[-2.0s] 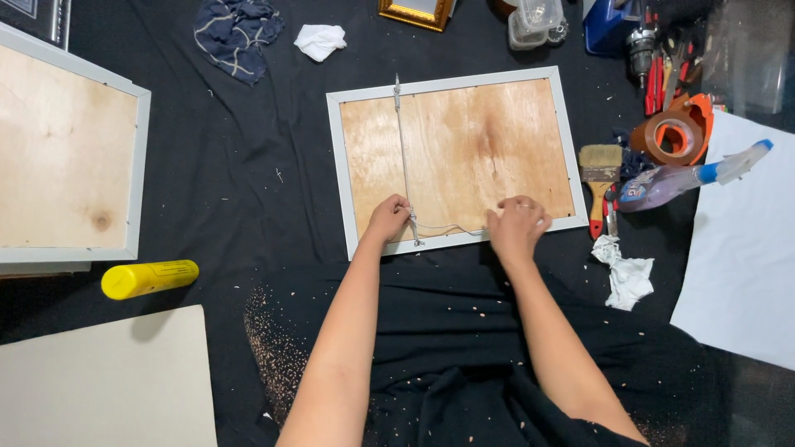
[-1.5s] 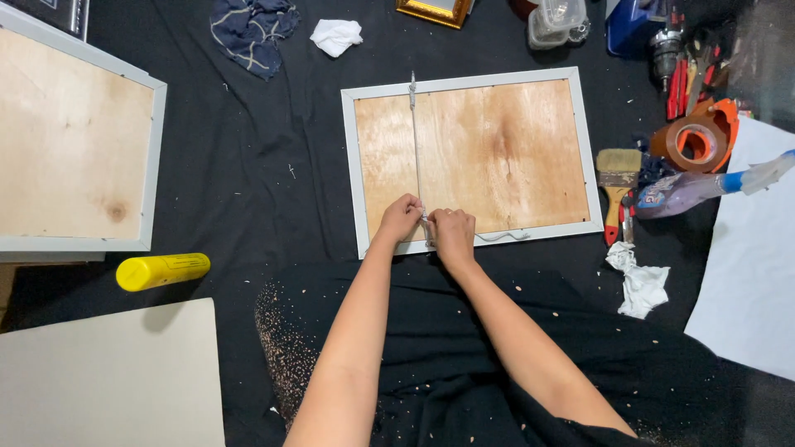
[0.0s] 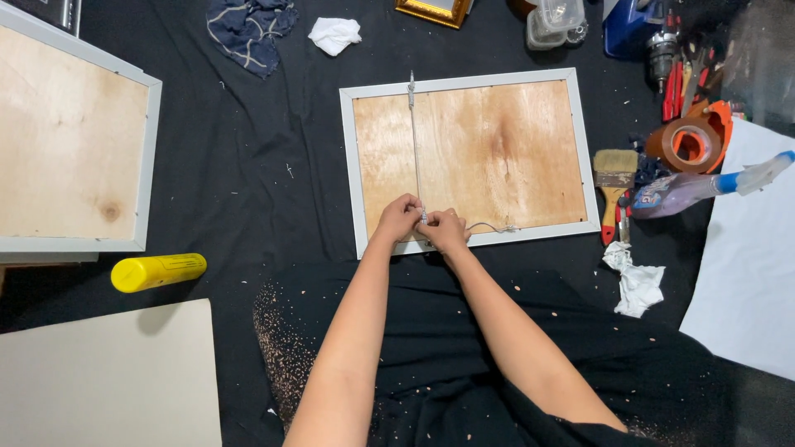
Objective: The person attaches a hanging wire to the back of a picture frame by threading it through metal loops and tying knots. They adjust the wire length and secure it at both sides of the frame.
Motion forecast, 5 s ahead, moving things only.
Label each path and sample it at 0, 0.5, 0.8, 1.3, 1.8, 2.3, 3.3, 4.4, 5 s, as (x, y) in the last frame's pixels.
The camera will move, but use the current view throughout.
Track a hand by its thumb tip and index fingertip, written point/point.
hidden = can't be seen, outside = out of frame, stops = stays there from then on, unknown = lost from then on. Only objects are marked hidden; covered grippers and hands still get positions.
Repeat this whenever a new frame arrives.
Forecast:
right hand: (417, 227)/(423, 225) (420, 223)/(428, 223) (422, 224)/(429, 227) (430, 219)/(429, 225) (486, 212)/(489, 222) (422, 224)/(426, 220) (425, 219)/(427, 223) (425, 227)/(430, 228) (451, 222)/(448, 232)

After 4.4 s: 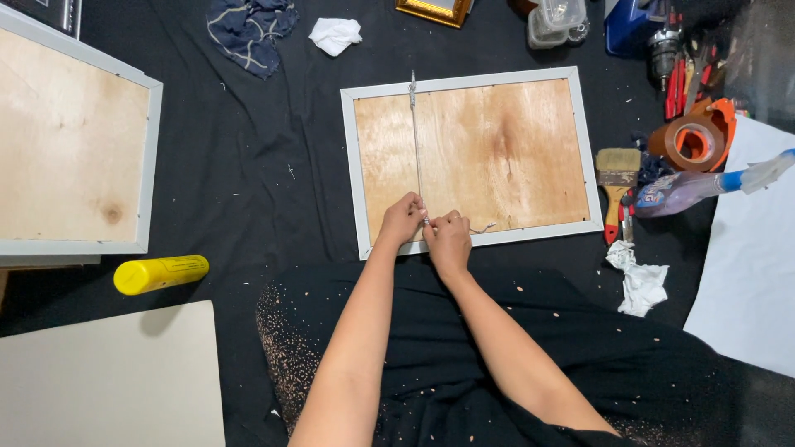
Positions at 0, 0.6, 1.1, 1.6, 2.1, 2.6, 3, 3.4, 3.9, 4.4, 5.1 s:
right hand: (428, 228)/(432, 229) (453, 222)/(450, 233) (440, 226)/(443, 217) (428, 222)/(432, 223) (429, 222)/(436, 223) (426, 219)/(424, 223) (410, 234)/(425, 230) (420, 230)/(427, 231) (431, 225)/(433, 230) (455, 235)/(453, 241) (429, 230)/(434, 224)

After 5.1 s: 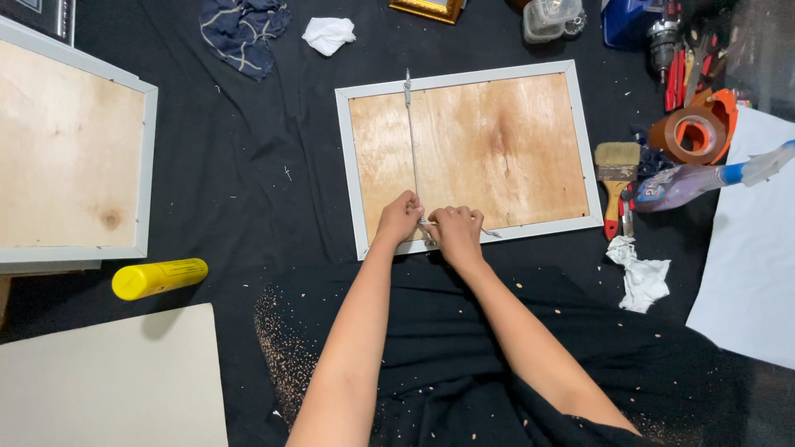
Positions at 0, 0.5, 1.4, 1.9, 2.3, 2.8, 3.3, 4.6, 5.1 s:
right hand: (428, 229)/(433, 222) (428, 222)/(435, 223) (428, 223)/(424, 225) (419, 231)/(424, 232) (429, 230)/(433, 231) (448, 230)/(444, 234) (458, 222)/(463, 215) (430, 224)/(424, 226) (421, 233)/(426, 235)

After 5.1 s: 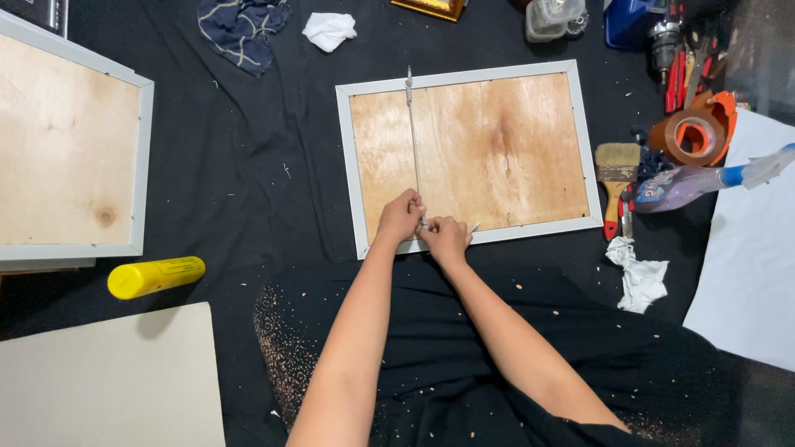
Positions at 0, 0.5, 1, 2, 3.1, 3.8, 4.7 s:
right hand: (421, 231)/(426, 234) (427, 227)/(434, 230) (425, 226)/(426, 232) (431, 230)/(436, 224) (423, 232)/(423, 230) (424, 231)/(428, 234) (451, 224)/(453, 235)

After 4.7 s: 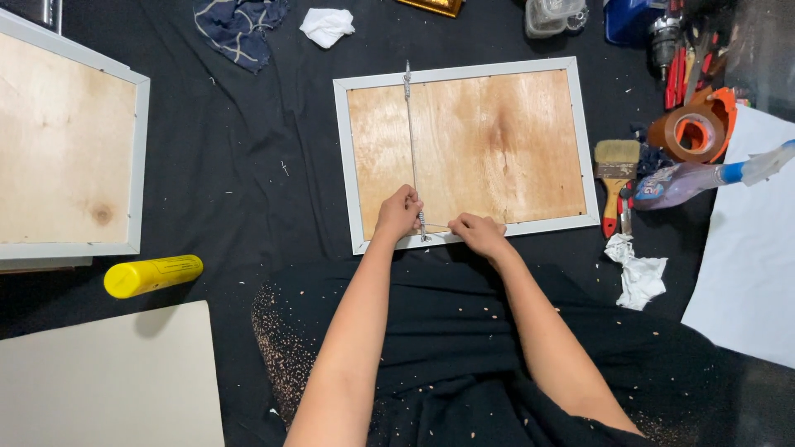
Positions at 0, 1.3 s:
right hand: (449, 221)/(451, 232) (422, 221)/(422, 224)

